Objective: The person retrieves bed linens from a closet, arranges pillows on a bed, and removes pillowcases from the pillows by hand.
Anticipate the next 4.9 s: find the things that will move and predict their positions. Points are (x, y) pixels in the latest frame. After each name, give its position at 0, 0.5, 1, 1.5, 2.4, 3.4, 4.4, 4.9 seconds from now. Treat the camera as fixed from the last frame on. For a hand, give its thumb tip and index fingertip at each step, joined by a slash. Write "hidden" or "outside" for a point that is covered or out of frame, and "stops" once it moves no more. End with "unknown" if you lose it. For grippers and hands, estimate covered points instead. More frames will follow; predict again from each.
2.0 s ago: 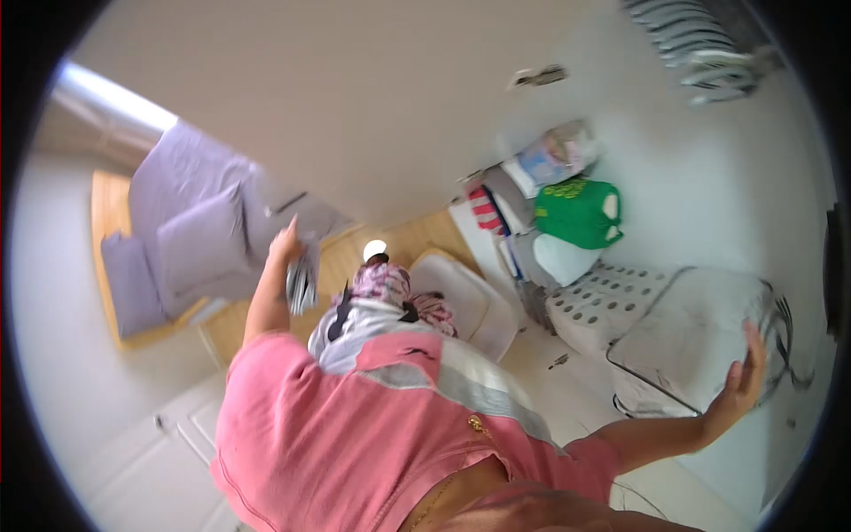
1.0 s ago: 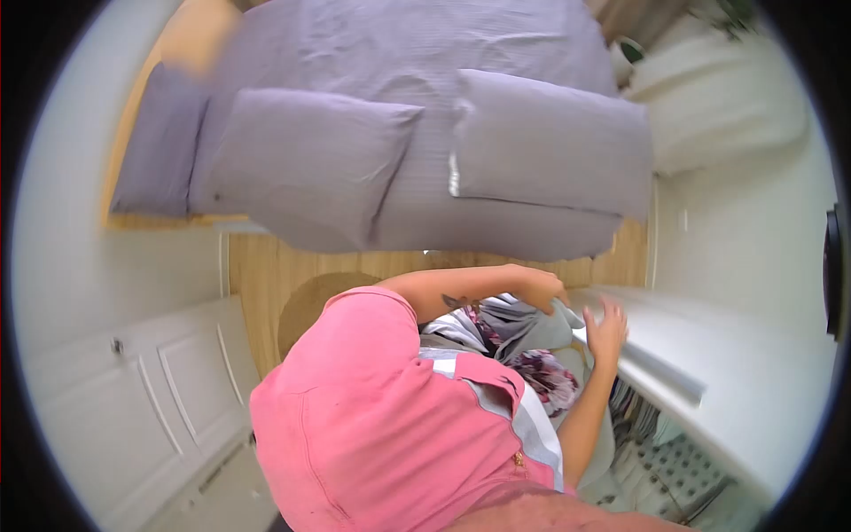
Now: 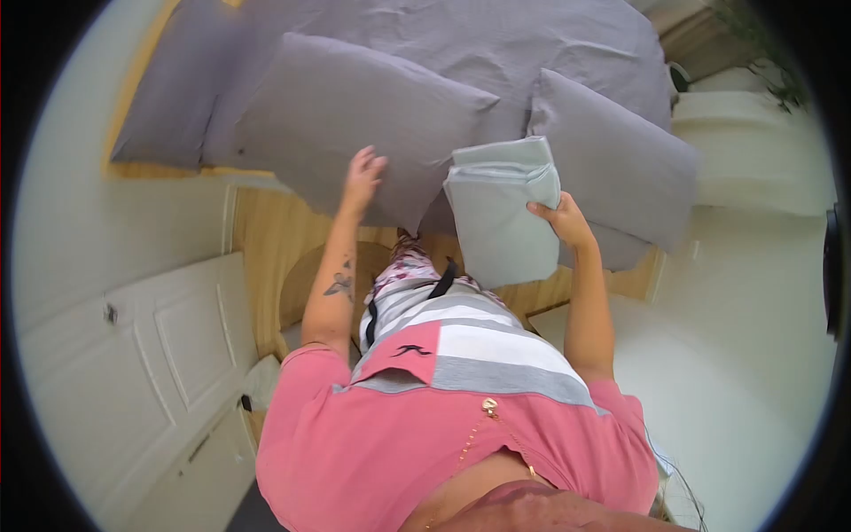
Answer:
folded light blue linens: (505, 210) (489, 166) (492, 180) (537, 162) stops
white pillow with navy band: (366, 122) (368, 128) (368, 130) (391, 125) (400, 88) (430, 66) (451, 387) (461, 452)
gray pillowcase: (366, 122) (367, 126) (367, 126) (383, 114) (359, 102) (426, 137) (329, 307) (471, 387)
left hand: (377, 159)/(368, 149) (285, 146)/(270, 157) (286, 132)/(269, 136) (286, 99)/(286, 107) (258, 26)/(262, 28) (214, 193)/(235, 163) (304, 383)/(332, 375) (404, 341)/(412, 350)
right hand: (529, 206)/(525, 199) (496, 170)/(498, 163) (500, 132)/(498, 131) (492, 122)/(490, 132) (370, 16)/outside (243, 119)/(259, 101) (434, 435)/(432, 425) outside

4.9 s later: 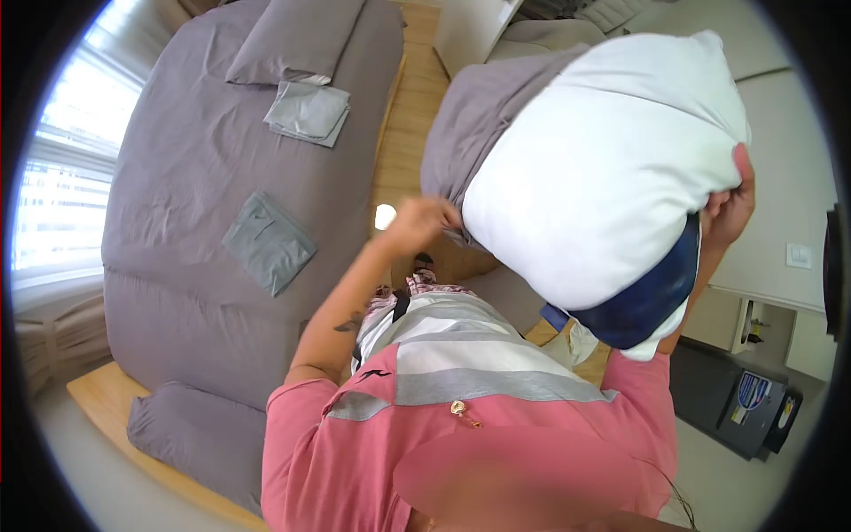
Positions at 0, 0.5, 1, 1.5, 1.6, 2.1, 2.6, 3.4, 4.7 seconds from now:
white pillow with navy band: (592, 180) (591, 201) (432, 179) (273, 205) (282, 159) (274, 175) stops
gray pillowcase: (479, 126) (392, 177) (208, 147) (215, 363) (230, 352) (282, 315) (429, 237) (609, 318) (609, 318)
white pillow with navy stripe: (199, 439) (199, 439) (199, 439) (199, 439) (199, 439) (199, 439) (199, 439) (242, 233) (159, 236)
gray pillowcase: (199, 439) (199, 439) (199, 439) (199, 439) (199, 439) (199, 439) (199, 439) (239, 230) (232, 259)
left hand: (442, 223)/(455, 216) (386, 59)/(391, 53) (275, 198)/(263, 139) (155, 375)/(157, 374) (190, 406)/(189, 399) (217, 323)/(214, 306) (196, 335)/(190, 341) (128, 420)/(115, 412) (113, 238)/(109, 222)
right hand: (732, 150)/(720, 135) (713, 341)/(723, 293) (381, 209)/(375, 161) (294, 199)/(292, 150) (314, 124)/(305, 98) (255, 323)/(236, 318) (473, 258)/(471, 258) (510, 181)/(474, 169) (166, 234)/(170, 175)

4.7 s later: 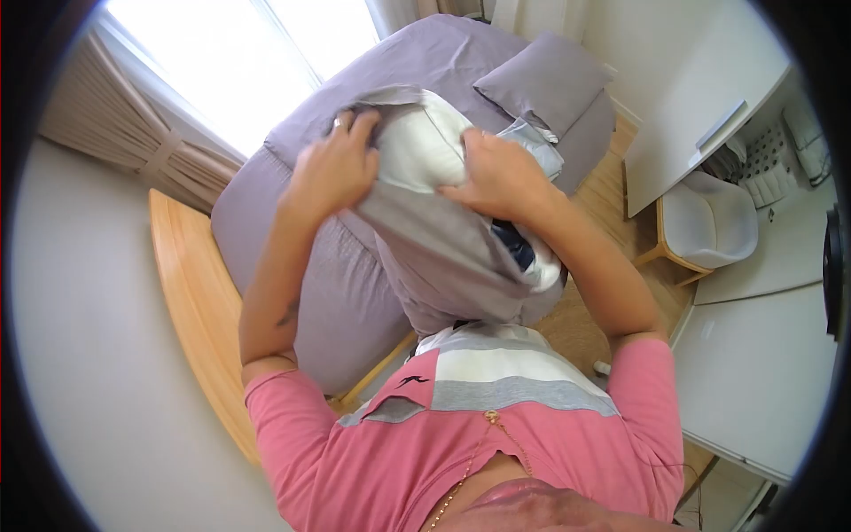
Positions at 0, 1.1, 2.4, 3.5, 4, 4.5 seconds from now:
white pillow with navy stripe: (432, 180) (390, 207) (409, 295) (446, 172) (575, 206) (460, 196)
gray pillowcase: (439, 246) (398, 292) (355, 301) (375, 340) (575, 291) (699, 489)
left hand: (376, 141)/(375, 125) (409, 307)/(413, 319) (311, 277)/(308, 265) (367, 328)/(369, 316) (625, 260)/(623, 246) (566, 205)/(560, 194)
right hand: (440, 184)/(466, 143) (394, 113)/(409, 108) (419, 298)/(409, 286) (451, 208)/(461, 173) (616, 328)/(614, 313) (739, 457)/(742, 461)

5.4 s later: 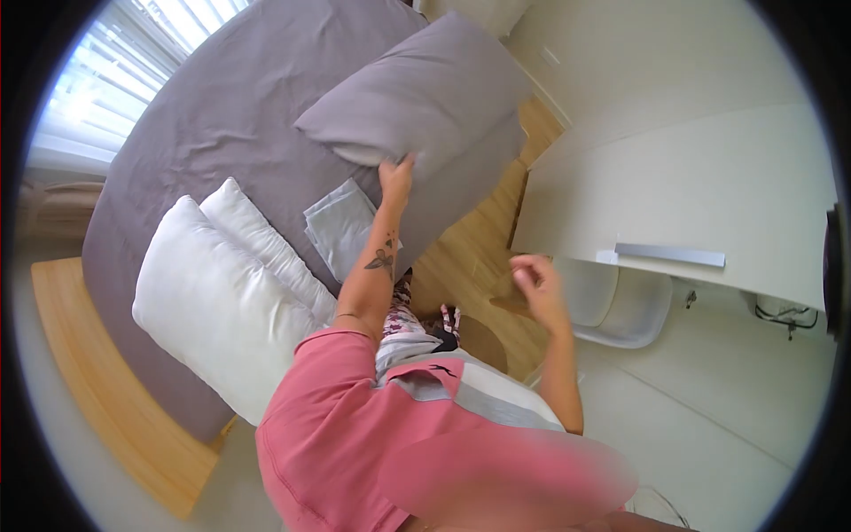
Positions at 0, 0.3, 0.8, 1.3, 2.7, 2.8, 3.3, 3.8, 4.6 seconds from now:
plain white pillow: (419, 100) (516, 97) (542, 274) (548, 378) outside outside outside outside outside
gray pillowcase: (419, 100) (486, 103) (473, 274) (496, 388) (465, 519) (467, 527) (450, 506) outside outside
left hand: (414, 155)/(403, 156) (536, 263)/(526, 244) (592, 382)/(596, 386) (587, 471)/(595, 478) outside outside outside (473, 512)/(465, 514) outside
right hand: (521, 274)/(518, 263) (679, 241)/(680, 204) (636, 331)/(635, 319) (594, 430)/(582, 398) outside outside outside outside outside

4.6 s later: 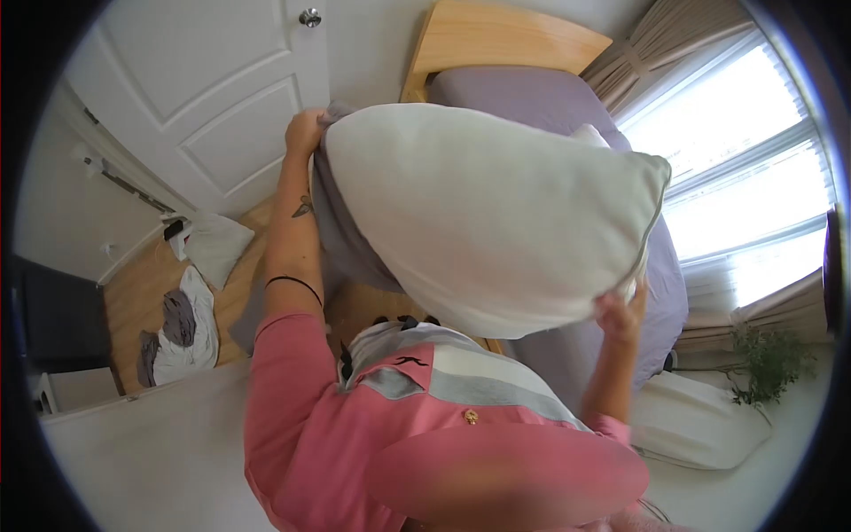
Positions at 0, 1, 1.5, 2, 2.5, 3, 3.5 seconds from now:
plain white pillow: (492, 213) (418, 250) (610, 214) (692, 261) (624, 251) hidden hidden
gray pillowcase: (339, 226) (298, 160) (315, 230) (348, 252) (341, 279) (193, 337) (193, 337)
left hand: (330, 118)/(331, 115) (248, 143)/(247, 143) (332, 192)/(319, 192) (383, 265)/(364, 270) (286, 291)/(283, 298) (237, 320)/(226, 332) (353, 310)/(350, 315)
right hand: (593, 296)/(591, 281) (407, 281)/(393, 270) (692, 296)/(702, 288) (685, 270)/(696, 270) (614, 195)/(619, 193) (425, 204)/(420, 199) (337, 257)/(341, 245)

